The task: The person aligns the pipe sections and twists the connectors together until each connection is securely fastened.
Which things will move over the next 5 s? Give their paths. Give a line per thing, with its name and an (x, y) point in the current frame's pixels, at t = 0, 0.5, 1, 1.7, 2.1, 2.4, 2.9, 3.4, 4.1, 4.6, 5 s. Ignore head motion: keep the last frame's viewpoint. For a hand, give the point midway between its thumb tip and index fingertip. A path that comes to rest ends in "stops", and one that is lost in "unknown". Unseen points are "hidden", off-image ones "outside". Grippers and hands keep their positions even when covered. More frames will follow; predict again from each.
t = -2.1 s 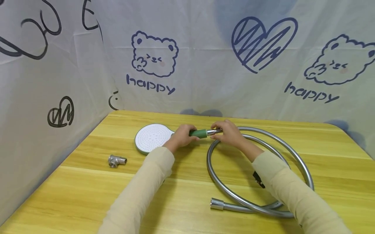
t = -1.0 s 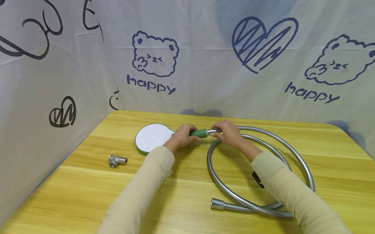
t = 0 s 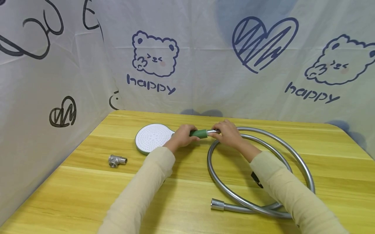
green and white shower head: (165, 138) (165, 138) (162, 136) (159, 134) stops
left hand: (197, 134) (197, 136) (194, 135) (190, 134) (189, 133) (188, 133) (186, 129) (179, 129) (159, 140) (146, 146) (141, 148)
right hand: (208, 133) (208, 134) (208, 132) (216, 137) (213, 147) (210, 155) (213, 170) (215, 187) (218, 197) stops

